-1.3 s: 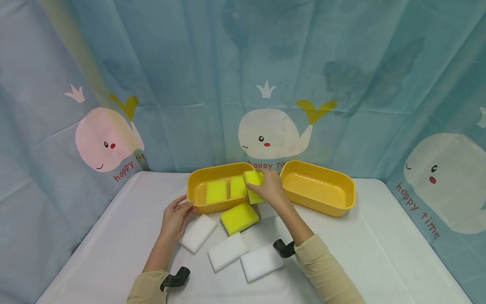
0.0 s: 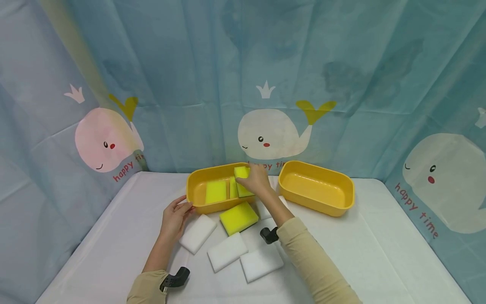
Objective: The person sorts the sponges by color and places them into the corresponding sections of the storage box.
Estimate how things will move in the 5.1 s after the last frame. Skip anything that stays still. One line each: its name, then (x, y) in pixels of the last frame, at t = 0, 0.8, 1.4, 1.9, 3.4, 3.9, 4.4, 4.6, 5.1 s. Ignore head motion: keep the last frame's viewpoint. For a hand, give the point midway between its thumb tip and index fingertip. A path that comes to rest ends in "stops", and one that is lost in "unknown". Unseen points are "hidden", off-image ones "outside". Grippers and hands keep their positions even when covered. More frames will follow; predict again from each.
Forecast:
right hand: (236, 172) (232, 171) (231, 171) (231, 172) (234, 181) (234, 186) (235, 191) (235, 194) (235, 200)

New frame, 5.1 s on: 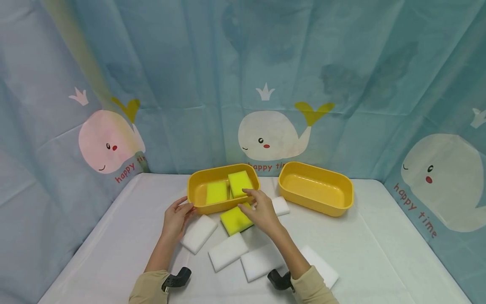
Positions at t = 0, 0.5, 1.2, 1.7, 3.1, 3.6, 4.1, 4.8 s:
right hand: (236, 200) (234, 205) (232, 211) (232, 216) (238, 218) stops

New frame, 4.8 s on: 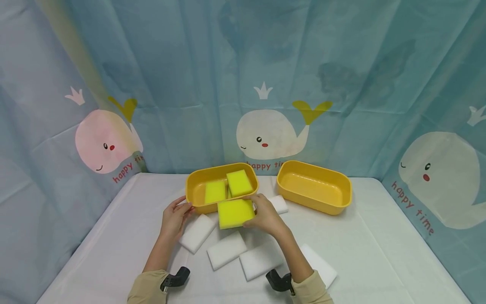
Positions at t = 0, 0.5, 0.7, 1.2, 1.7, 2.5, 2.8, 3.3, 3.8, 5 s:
yellow sponge: (236, 214) (232, 207) (230, 204) (226, 197) (220, 192) (213, 185) (211, 184) (209, 182) (210, 185) (212, 187)
right hand: (238, 214) (235, 208) (233, 205) (228, 199) (220, 194) (214, 187) (210, 186) stops

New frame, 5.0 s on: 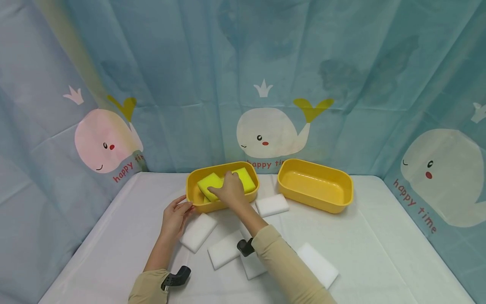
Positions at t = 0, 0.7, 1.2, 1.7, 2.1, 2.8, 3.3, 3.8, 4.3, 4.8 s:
right hand: (211, 183) (218, 184) (225, 185) (234, 186) (244, 186) (258, 189) (268, 192) (281, 191) (293, 190) (304, 189)

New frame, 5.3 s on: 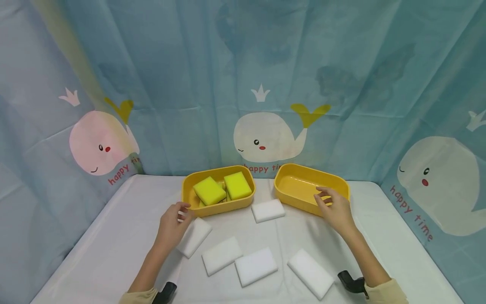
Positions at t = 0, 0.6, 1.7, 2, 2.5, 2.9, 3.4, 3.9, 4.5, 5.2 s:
white sponge: (194, 237) (194, 237) (195, 236) (195, 236) (194, 235) (192, 233) (199, 231) (210, 227) (230, 223) (251, 213)
left hand: (185, 212) (190, 223) (194, 231) (193, 233) (191, 232) (190, 231) (197, 229) (209, 226) (229, 221) (249, 211)
right hand: (313, 194) (333, 193) (347, 202) stops

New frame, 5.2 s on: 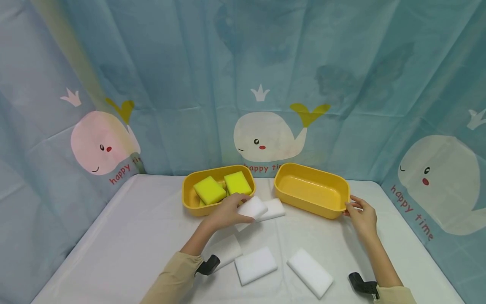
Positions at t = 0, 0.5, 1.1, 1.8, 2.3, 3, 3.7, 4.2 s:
white sponge: (251, 212) (263, 204) (275, 195) (289, 185) (295, 182) (297, 177) (295, 187) (295, 187)
left hand: (248, 210) (260, 203) (272, 194) (287, 184) (292, 181) (295, 174) (290, 173) (287, 176)

